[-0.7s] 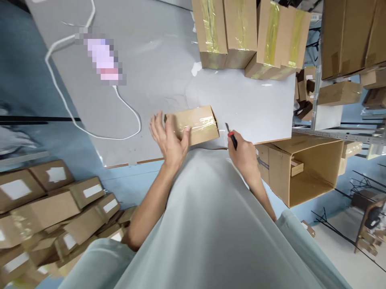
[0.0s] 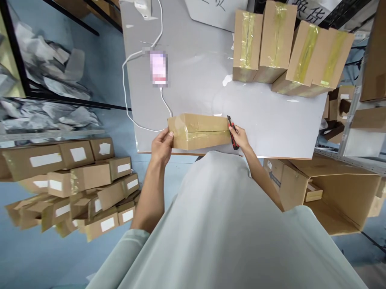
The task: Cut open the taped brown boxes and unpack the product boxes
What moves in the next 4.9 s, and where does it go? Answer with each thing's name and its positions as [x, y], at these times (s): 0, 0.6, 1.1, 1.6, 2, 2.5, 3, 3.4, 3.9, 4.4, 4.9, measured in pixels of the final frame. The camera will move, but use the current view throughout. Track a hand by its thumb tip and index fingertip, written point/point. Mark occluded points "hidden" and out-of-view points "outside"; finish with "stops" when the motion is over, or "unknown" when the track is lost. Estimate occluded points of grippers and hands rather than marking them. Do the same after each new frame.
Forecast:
taped brown cardboard box: [200, 132] [224, 130] [223, 130] [223, 129] [224, 129] [224, 129] [224, 128] [224, 131] [225, 134] stops
red and black utility knife: [233, 133] [248, 130] [209, 134] [213, 134] [214, 131] [263, 133] [269, 130] [270, 138] stops
left hand: [175, 131]/[173, 127] [203, 129]/[202, 120] [207, 139]/[208, 123] [207, 139]/[209, 123] [207, 139]/[208, 123] [209, 136]/[206, 122] [213, 142]/[213, 131] [214, 143]/[217, 133] [226, 157]/[218, 156] [218, 146]/[223, 145] [210, 137]/[217, 131]
right hand: [228, 124]/[228, 130] [246, 130]/[247, 125] [208, 135]/[215, 134] [210, 133]/[214, 132] [207, 132]/[212, 131] [247, 131]/[249, 133] [268, 132]/[270, 126] [241, 129]/[239, 122] [245, 117]/[242, 108] [231, 135]/[228, 131] [252, 138]/[252, 130]

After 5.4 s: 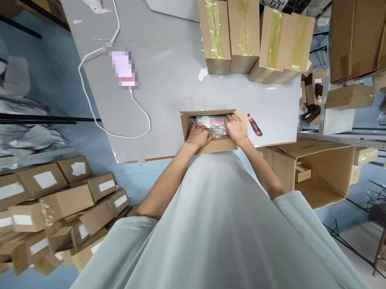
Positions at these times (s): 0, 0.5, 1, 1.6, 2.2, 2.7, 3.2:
taped brown cardboard box: [212, 131] [214, 132] [214, 134] [214, 134] [208, 121] [203, 130] [203, 130]
green and pink product box: [212, 123] [212, 124] [207, 127] [204, 134] [223, 127] [217, 113] [140, 80]
left hand: [213, 136]/[213, 135] [213, 135]/[212, 135] [210, 139]/[212, 139] [211, 145]/[214, 142] [206, 125]/[211, 119] [188, 107]/[183, 92] [107, 1]/[127, 27]
right hand: [229, 123]/[223, 119] [222, 125]/[220, 123] [221, 131]/[218, 119] [216, 136]/[218, 133] [229, 137]/[238, 119] [227, 130]/[230, 112] [200, 137]/[223, 114]

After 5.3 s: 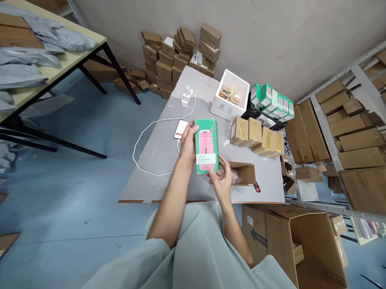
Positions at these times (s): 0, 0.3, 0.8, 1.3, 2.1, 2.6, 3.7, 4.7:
green and pink product box: [206, 146] [210, 146] [206, 147] [211, 148] [213, 148] [210, 148] [216, 149] [254, 149]
left hand: [199, 126]/[198, 123] [192, 124]/[200, 120] [195, 124]/[201, 126] [199, 123]/[200, 119] [208, 128]/[204, 124] [201, 126]/[206, 127] [214, 132]/[211, 126] [239, 166]/[231, 155]
right hand: [208, 169]/[217, 157] [217, 165]/[217, 160] [208, 168]/[214, 159] [212, 169]/[216, 159] [215, 167]/[221, 158] [222, 166]/[211, 164] [224, 164]/[218, 159] [248, 165]/[244, 156]

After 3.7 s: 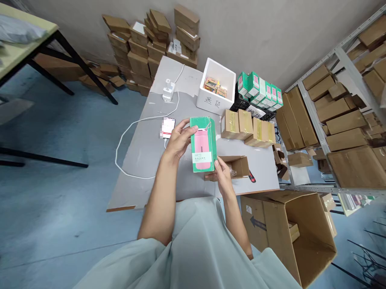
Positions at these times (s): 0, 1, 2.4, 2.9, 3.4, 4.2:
taped brown cardboard box: [232, 168] [232, 168] [232, 168] [232, 168] [229, 169] outside
green and pink product box: [203, 144] [240, 142] [247, 80] stops
left hand: [199, 127]/[196, 121] [230, 159]/[222, 149] [246, 82]/[243, 81] [210, 128]/[199, 134] [211, 172]/[209, 176] outside
right hand: [214, 160]/[208, 155] [239, 158]/[235, 149] [243, 86]/[240, 88] [247, 150]/[241, 152] unknown

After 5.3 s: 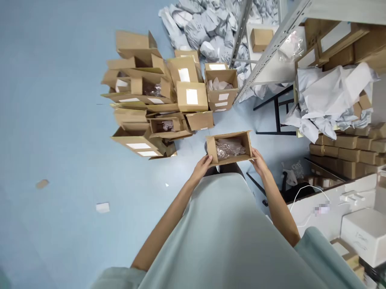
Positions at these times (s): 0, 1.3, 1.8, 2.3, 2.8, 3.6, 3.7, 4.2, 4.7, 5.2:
taped brown cardboard box: [229, 149] [221, 119] [221, 119] [221, 119] hidden hidden hidden hidden hidden hidden
left hand: [212, 154]/[213, 155] [211, 133]/[210, 132] [212, 132]/[210, 133] [228, 145]/[227, 144] [258, 205]/[260, 205] outside outside outside outside outside
right hand: [251, 148]/[249, 148] [231, 124]/[231, 123] [239, 146]/[237, 145] [244, 173]/[243, 172] [274, 248]/[265, 224] outside outside outside outside outside

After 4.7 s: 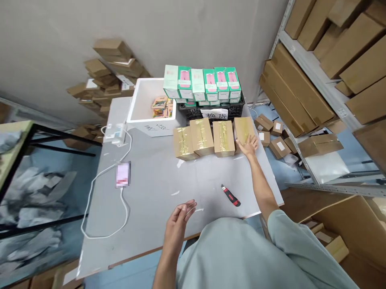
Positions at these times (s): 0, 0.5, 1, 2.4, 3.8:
taped brown cardboard box with white label: [244, 132] [248, 136] [226, 195] [189, 206] [190, 210]
left hand: [184, 205]/[187, 210] [193, 203]/[197, 203] [159, 212]/[168, 204] [168, 220]/[171, 209] [164, 221]/[167, 217]
right hand: [236, 139]/[250, 135] [245, 144]/[258, 139] [226, 219]/[241, 196] [201, 213]/[207, 209] [206, 206]/[211, 201]

